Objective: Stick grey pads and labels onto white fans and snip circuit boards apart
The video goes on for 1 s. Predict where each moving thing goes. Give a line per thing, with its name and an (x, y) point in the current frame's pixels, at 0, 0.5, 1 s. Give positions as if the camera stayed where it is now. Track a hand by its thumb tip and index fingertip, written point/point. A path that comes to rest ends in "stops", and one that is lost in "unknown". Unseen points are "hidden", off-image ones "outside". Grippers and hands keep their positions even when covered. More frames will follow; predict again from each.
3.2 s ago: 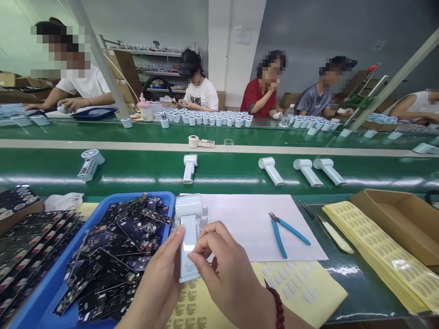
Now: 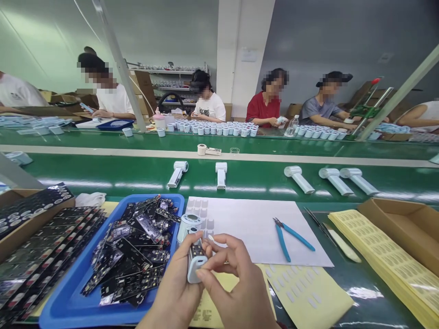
white handheld fan: (194, 249) (189, 257) (193, 264)
left hand: (203, 234)/(198, 237) (202, 263)/(201, 251) (209, 270)/(207, 262)
right hand: (203, 273)/(209, 241) (218, 296)/(218, 299) (216, 301)/(220, 306)

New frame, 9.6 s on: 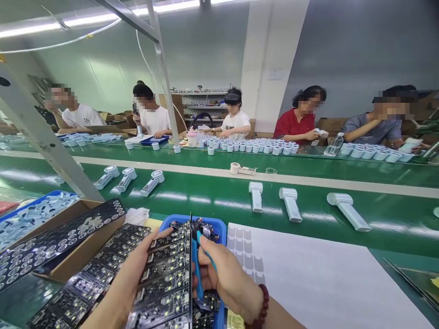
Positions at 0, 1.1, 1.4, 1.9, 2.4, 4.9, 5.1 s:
blue-handled cutters: (199, 256) (196, 270) (194, 272) (197, 265) (195, 264) hidden (207, 296)
black circuit board panel: hidden (158, 281) (158, 282) (166, 263) hidden hidden hidden
black circuit board panel: hidden hidden hidden hidden (101, 268) (88, 266) (105, 271)
right hand: (203, 229)/(204, 263) (186, 256)/(193, 299) (189, 257)/(200, 293) (192, 242)/(204, 279) (201, 238)/(204, 276) unknown

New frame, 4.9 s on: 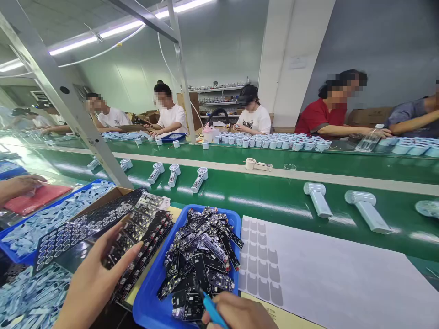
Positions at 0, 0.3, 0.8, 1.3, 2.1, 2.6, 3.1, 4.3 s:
blue-handled cutters: hidden (223, 272) (230, 260) (218, 250) (215, 255) (216, 266) (219, 262) (227, 270)
black circuit board panel: (130, 233) (142, 238) (166, 248) (191, 259) (189, 260) (188, 260) (187, 259) hidden

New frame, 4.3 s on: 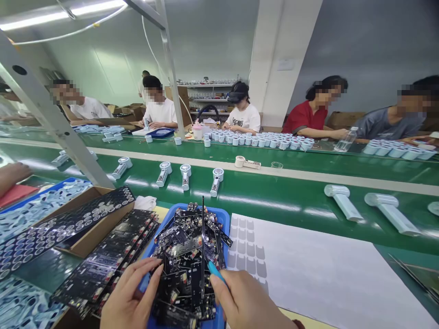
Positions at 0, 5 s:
blue-handled cutters: (215, 271) (203, 255)
black circuit board panel: (110, 259) (171, 256)
left hand: (161, 271)/(161, 265) (171, 231)/(172, 227)
right hand: (207, 273)/(223, 301) (198, 230)/(206, 263)

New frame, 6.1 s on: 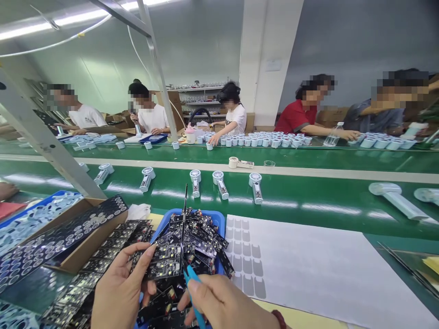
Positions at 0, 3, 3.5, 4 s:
white handheld fan: (256, 187) (286, 186) (305, 229) (309, 244)
white handheld fan: (220, 185) (256, 181) (250, 182) (276, 186)
white handheld fan: (195, 183) (195, 183) (199, 184) (208, 181)
blue-handled cutters: (192, 283) hidden (406, 290) (385, 288)
left hand: (159, 245)/(150, 244) (250, 184)/(233, 188) (239, 186)/(230, 187) (250, 185)/(246, 195)
right hand: (184, 270)/(187, 316) (289, 203)/(293, 199) (316, 255)/(316, 253) (388, 291)/(389, 290)

